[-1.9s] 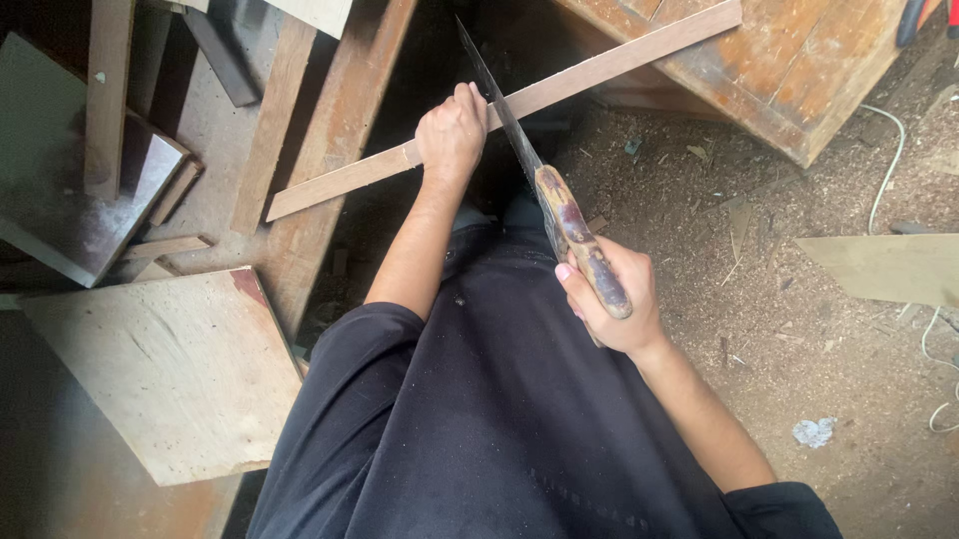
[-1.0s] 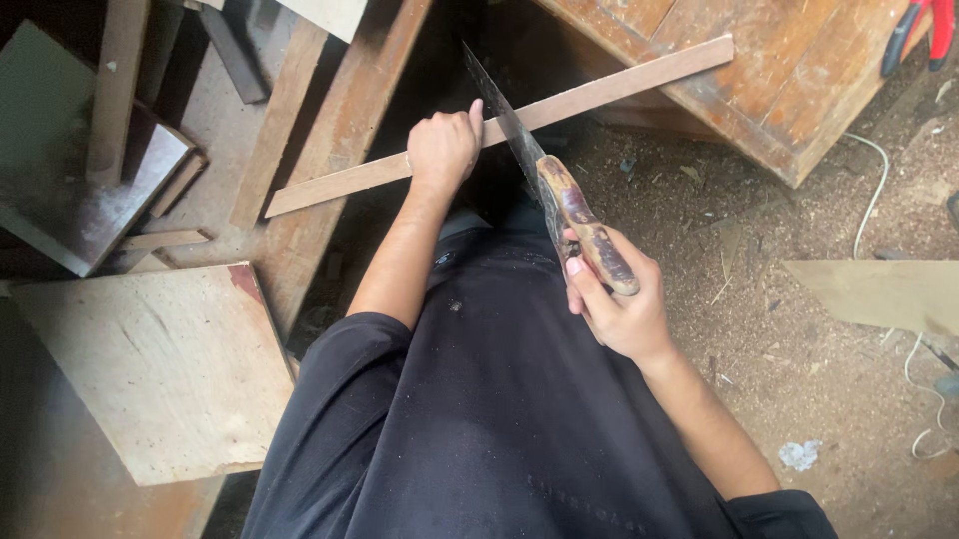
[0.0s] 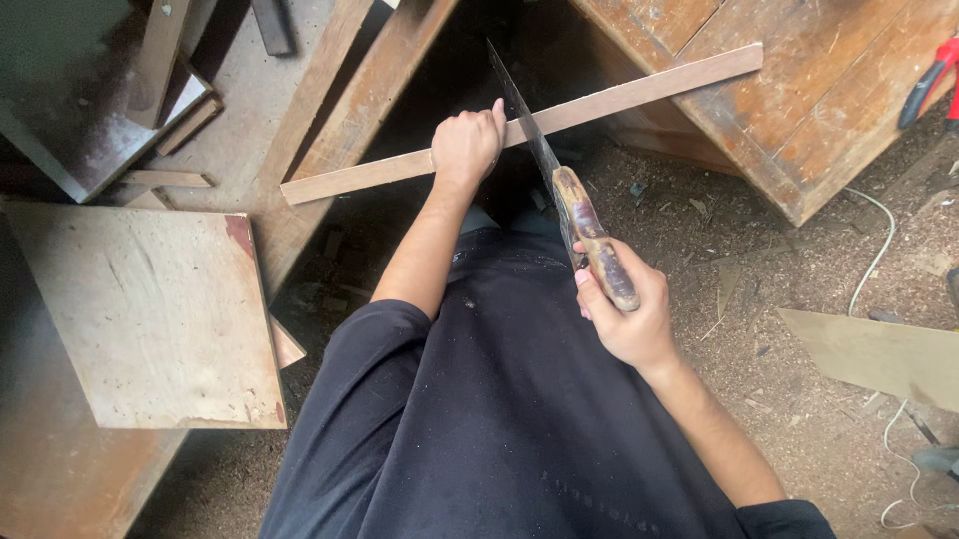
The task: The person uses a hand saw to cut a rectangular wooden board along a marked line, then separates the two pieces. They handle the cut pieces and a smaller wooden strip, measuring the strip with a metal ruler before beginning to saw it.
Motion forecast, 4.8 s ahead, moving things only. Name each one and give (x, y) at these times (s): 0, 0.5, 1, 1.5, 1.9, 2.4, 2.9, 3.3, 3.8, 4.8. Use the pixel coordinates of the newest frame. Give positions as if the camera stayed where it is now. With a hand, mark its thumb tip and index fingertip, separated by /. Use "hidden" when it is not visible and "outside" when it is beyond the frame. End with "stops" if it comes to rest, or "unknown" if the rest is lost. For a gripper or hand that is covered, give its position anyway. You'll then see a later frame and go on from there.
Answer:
hand saw with wooden handle: (563, 183) (542, 171) (533, 152) (525, 145) (530, 142) (552, 141) (532, 138) (523, 138) (526, 158) (507, 126)
long thin wooden strip: (523, 129) (516, 129) (511, 130) (512, 127) (512, 130) (506, 133) (503, 106) (500, 106) (501, 104) (485, 90)
left hand: (502, 102)/(485, 136) (497, 99)/(484, 132) (496, 104)/(483, 135) (489, 100)/(479, 133) (490, 100)/(478, 132) (479, 93)/(470, 127) (477, 85)/(467, 119) (478, 87)/(468, 121) (471, 74)/(465, 108) (462, 68)/(454, 102)
right hand: (578, 273)/(575, 247) (556, 262)/(551, 247) (550, 237)/(547, 223) (539, 232)/(535, 219) (543, 222)/(538, 211) (561, 217)/(558, 204) (553, 230)/(550, 218) (547, 228)/(543, 215) (548, 252)/(543, 238) (530, 218)/(526, 205)

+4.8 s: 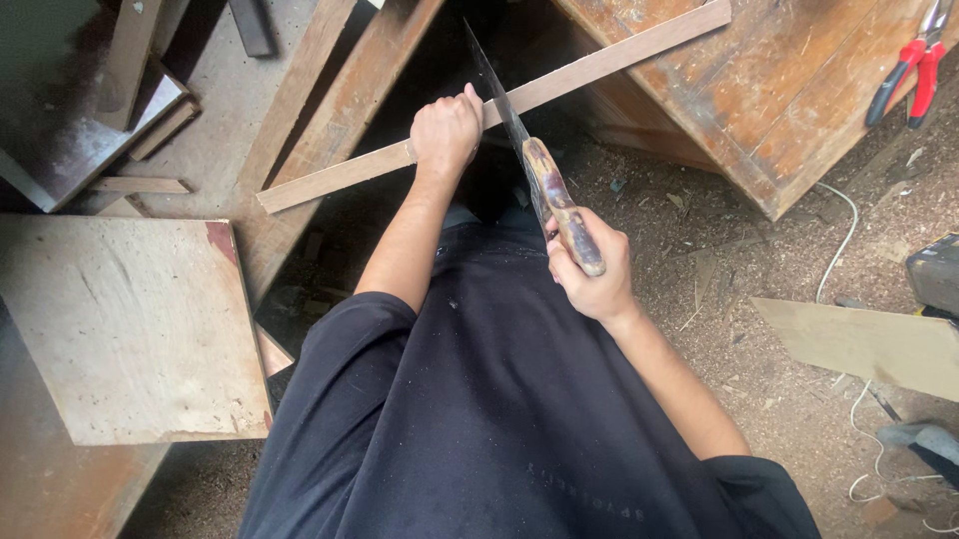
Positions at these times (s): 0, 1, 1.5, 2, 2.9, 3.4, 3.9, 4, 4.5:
hand saw with wooden handle: (532, 153) (526, 142) (542, 161) (519, 140) (515, 138) (526, 170) (520, 155) (531, 175) (493, 136)
left hand: (473, 87)/(463, 120) (473, 87)/(463, 120) (462, 71)/(457, 104) (462, 75)/(455, 108) (465, 85)/(458, 117) (463, 83)/(457, 116) stops
right hand: (554, 244)/(550, 231) (545, 226)/(540, 216) (563, 261)/(559, 248) (544, 231)/(538, 219) (535, 219)/(530, 208) (548, 265)/(545, 256) (537, 239)/(533, 226) (556, 272)/(555, 259) (502, 202)/(503, 186)

